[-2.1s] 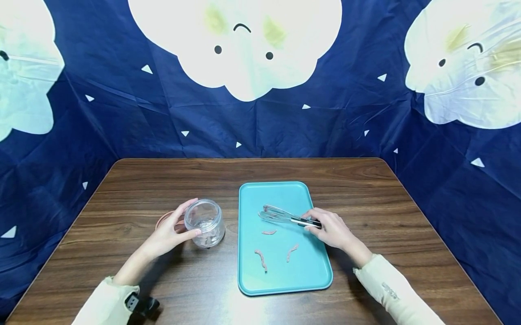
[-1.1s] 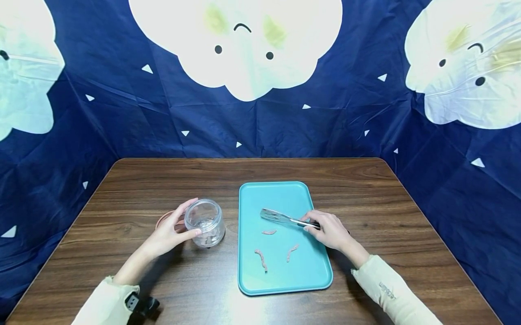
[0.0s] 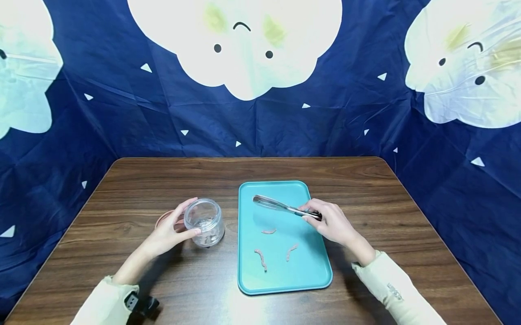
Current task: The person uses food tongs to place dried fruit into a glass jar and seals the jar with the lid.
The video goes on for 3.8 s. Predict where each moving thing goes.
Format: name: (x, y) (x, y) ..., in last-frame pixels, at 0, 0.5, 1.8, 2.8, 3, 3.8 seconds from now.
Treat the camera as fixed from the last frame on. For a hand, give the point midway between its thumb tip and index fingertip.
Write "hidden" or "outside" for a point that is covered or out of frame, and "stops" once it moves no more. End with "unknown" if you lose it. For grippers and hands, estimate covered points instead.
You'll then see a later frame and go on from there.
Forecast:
metal food tongs: (291, 209) (271, 208) (247, 209) (305, 209) (307, 217) (306, 232)
pink dried fruit strip: (258, 200) (233, 201) hidden hidden hidden hidden
right hand: (294, 216) (278, 214) (252, 215) (307, 215) (310, 222) (310, 236)

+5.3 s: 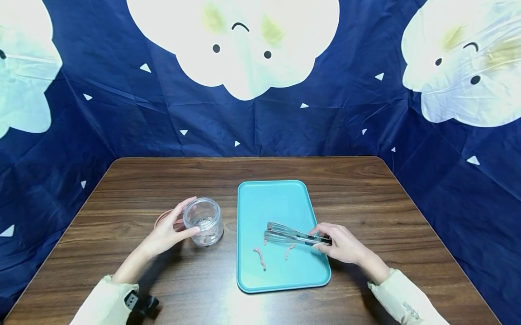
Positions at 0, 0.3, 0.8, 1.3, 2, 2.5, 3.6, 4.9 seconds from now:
metal food tongs: (301, 237) (302, 237) (302, 234) (303, 237) (301, 226) (280, 207) (240, 207) (301, 231)
short pink dried fruit strip: (267, 237) (266, 237) (268, 239) (267, 241) (264, 227) (236, 207) (197, 207) hidden
right hand: (305, 243) (305, 242) (305, 235) (308, 241) (306, 231) (285, 211) (246, 212) (306, 237)

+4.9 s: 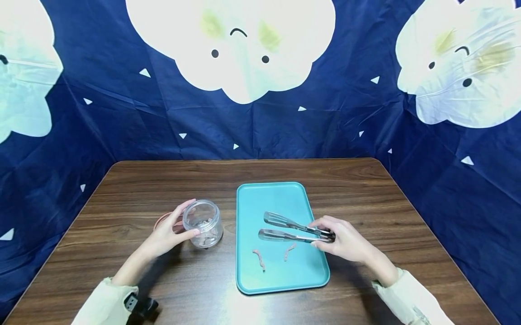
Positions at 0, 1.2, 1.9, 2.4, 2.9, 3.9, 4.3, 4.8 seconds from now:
metal food tongs: (300, 232) (292, 258) (290, 258) (294, 241) (281, 217) (237, 210) (232, 211) (262, 198)
long pink dried fruit strip: (260, 259) (260, 259) (264, 258) (266, 238) (250, 212) (204, 205) hidden hidden
right hand: (304, 237) (297, 264) (296, 265) (300, 249) (286, 226) (241, 216) (238, 217) (268, 206)

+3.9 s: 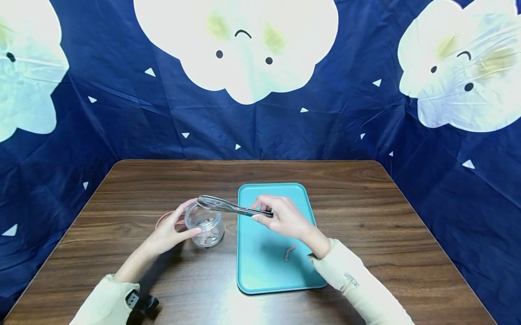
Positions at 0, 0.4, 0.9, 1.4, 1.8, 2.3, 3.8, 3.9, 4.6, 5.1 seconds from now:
metal food tongs: (239, 209) (235, 210) (264, 198) (303, 202) (323, 226) (329, 243) (325, 248) (324, 246) (306, 218) (271, 207)
curved pink dried fruit strip: (289, 251) (289, 251) (289, 251) (289, 251) (289, 251) (289, 251) (282, 249) (281, 247) (260, 217) (222, 209)
right hand: (244, 216) (240, 217) (270, 206) (308, 208) (329, 230) (336, 246) (331, 255) (330, 252) (313, 224) (279, 212)

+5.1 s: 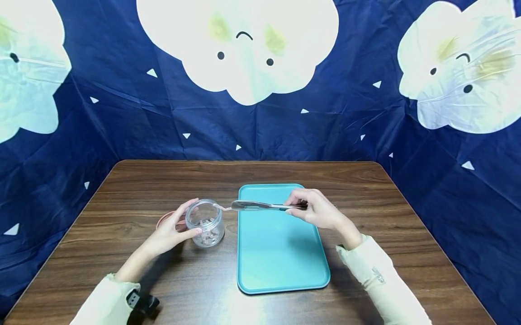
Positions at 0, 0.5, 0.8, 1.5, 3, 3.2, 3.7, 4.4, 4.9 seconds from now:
metal food tongs: (272, 207) (255, 209) (252, 209) (272, 199) (322, 208) (324, 209) (343, 218) (352, 239) (352, 241)
curved pink dried fruit strip: (223, 209) (207, 212) hidden hidden hidden hidden hidden hidden hidden
right hand: (280, 212) (261, 214) (260, 214) (277, 207) (322, 218) (325, 218) (341, 224) (347, 232) (345, 236)

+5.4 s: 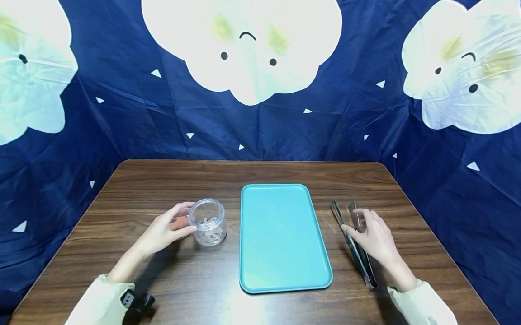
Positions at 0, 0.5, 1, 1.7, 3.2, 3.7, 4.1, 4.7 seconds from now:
round pink jar lid: (177, 223) (177, 223) (177, 223) (177, 223) (176, 225) (173, 223) (169, 216) (160, 205)
left hand: (187, 216) (185, 216) (184, 216) (169, 216) (165, 228) (162, 225) (156, 217) (147, 205)
right hand: (343, 221) (304, 208) (259, 213) (221, 217) (203, 223) (203, 222) (203, 222) (206, 219)

